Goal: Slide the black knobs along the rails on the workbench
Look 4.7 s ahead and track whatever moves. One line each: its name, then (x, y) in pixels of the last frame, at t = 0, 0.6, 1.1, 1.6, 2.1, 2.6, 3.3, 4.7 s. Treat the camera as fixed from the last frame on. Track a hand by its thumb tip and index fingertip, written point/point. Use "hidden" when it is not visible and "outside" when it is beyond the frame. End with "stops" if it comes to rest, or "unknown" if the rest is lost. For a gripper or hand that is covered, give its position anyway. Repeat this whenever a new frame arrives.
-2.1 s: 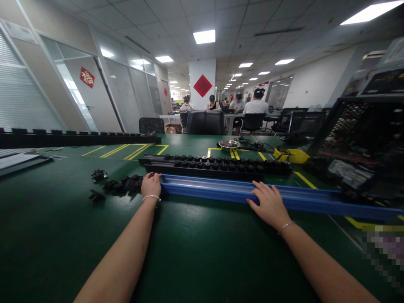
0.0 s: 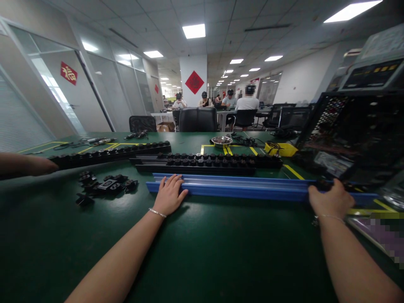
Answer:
black knob: (324, 184) (319, 185) (308, 185) (297, 185) (286, 184) (281, 183) (272, 183) (264, 182)
right hand: (311, 184)/(334, 181) (311, 183)/(321, 183) (300, 183)/(306, 184) (288, 182)/(296, 184) (278, 182)/(284, 182) (274, 182)/(278, 181) (266, 182)/(269, 180) (259, 182)/(261, 179)

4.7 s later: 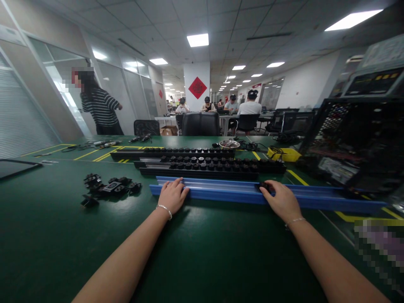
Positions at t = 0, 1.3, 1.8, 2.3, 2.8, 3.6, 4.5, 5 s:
black knob: (266, 187) (265, 187) (262, 187) (256, 186) (252, 186) (246, 187) (243, 186) (242, 185)
left hand: (187, 188)/(186, 189) (186, 187)/(186, 183) (190, 192)/(194, 184) (193, 193)/(193, 183) (194, 195)/(193, 185) (194, 192)/(194, 183) (213, 193)/(213, 184) (215, 196)/(214, 186)
right hand: (261, 187)/(263, 184) (261, 188)/(262, 184) (259, 188)/(261, 183) (255, 189)/(254, 183) (252, 189)/(251, 183) (248, 191)/(247, 182) stops

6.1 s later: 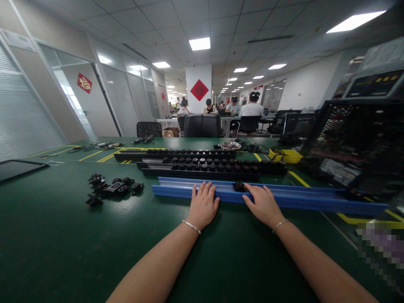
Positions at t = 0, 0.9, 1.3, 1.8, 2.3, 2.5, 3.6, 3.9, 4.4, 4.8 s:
black knob: (239, 186) (230, 185) (225, 186) (219, 185) (216, 184) (210, 184) (201, 183) (197, 183) (189, 182) (183, 181)
left hand: (218, 198)/(216, 187) (223, 203)/(225, 191) (224, 203)/(226, 190) (224, 201)/(226, 186) (222, 200)/(223, 186) (219, 198)/(218, 186) (211, 191)/(208, 183) (205, 188)/(203, 183) (196, 184)/(195, 184) (190, 183)/(190, 185)
right hand: (244, 194)/(244, 185) (238, 198)/(236, 184) (236, 201)/(231, 184) (236, 201)/(225, 185) (239, 200)/(235, 187) stops

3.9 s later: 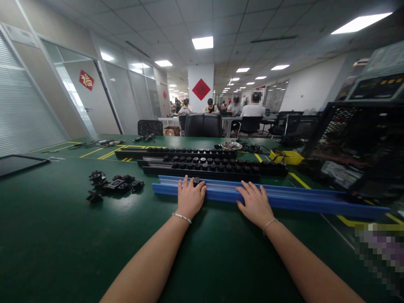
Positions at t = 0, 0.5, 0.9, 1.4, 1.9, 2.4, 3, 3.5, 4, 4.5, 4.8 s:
black knob: (197, 182) (189, 181) (184, 180) (180, 180) (176, 179) (171, 179) (167, 178) (163, 178) stops
left hand: (205, 188)/(204, 182) (197, 183)/(196, 183) (190, 182)/(190, 184) (185, 181)/(186, 183) (182, 180)/(183, 181) (177, 179)/(179, 181) (172, 178)/(174, 181) (169, 177)/(169, 182) stops

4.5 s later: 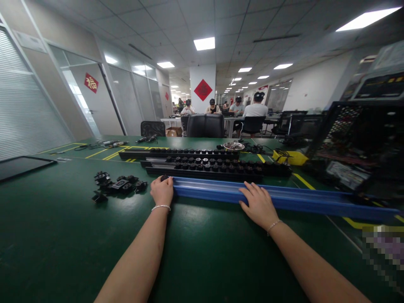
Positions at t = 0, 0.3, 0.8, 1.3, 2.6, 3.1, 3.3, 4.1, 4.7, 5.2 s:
black knob: (164, 178) (163, 178) (157, 177) (144, 183) hidden hidden hidden hidden hidden hidden
black knob: (362, 200) (362, 200) (362, 200) (362, 200) hidden (357, 200) (356, 200) (352, 199) (342, 197) (335, 198)
left hand: (170, 178)/(172, 180) (170, 178)/(171, 181) (163, 177)/(165, 180) (151, 180)/(155, 184) (181, 184)/(182, 174) (185, 188)/(186, 180) (188, 191)/(188, 182) (182, 186)/(182, 179) stops
right hand: (242, 200)/(240, 189) (242, 200)/(240, 189) (242, 199)/(240, 189) (242, 200)/(240, 190) (328, 191)/(349, 188) (339, 194)/(362, 197) (340, 194)/(361, 197) (335, 195)/(358, 197) (330, 195)/(347, 195) (326, 195)/(340, 195)

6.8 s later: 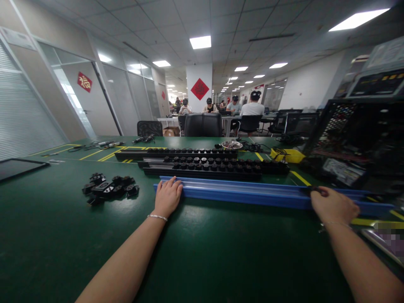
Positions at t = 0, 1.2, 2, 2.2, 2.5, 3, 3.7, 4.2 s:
black knob: (312, 192) (299, 190) (289, 190) (287, 190) (284, 190) (280, 189) (274, 188) (270, 188)
right hand: (315, 189)/(317, 190) (313, 190)/(306, 188) (303, 189)/(297, 188) (299, 188)/(294, 188) (296, 188)/(292, 187) (291, 188)/(286, 187) (287, 189)/(281, 189) (282, 188)/(276, 189)

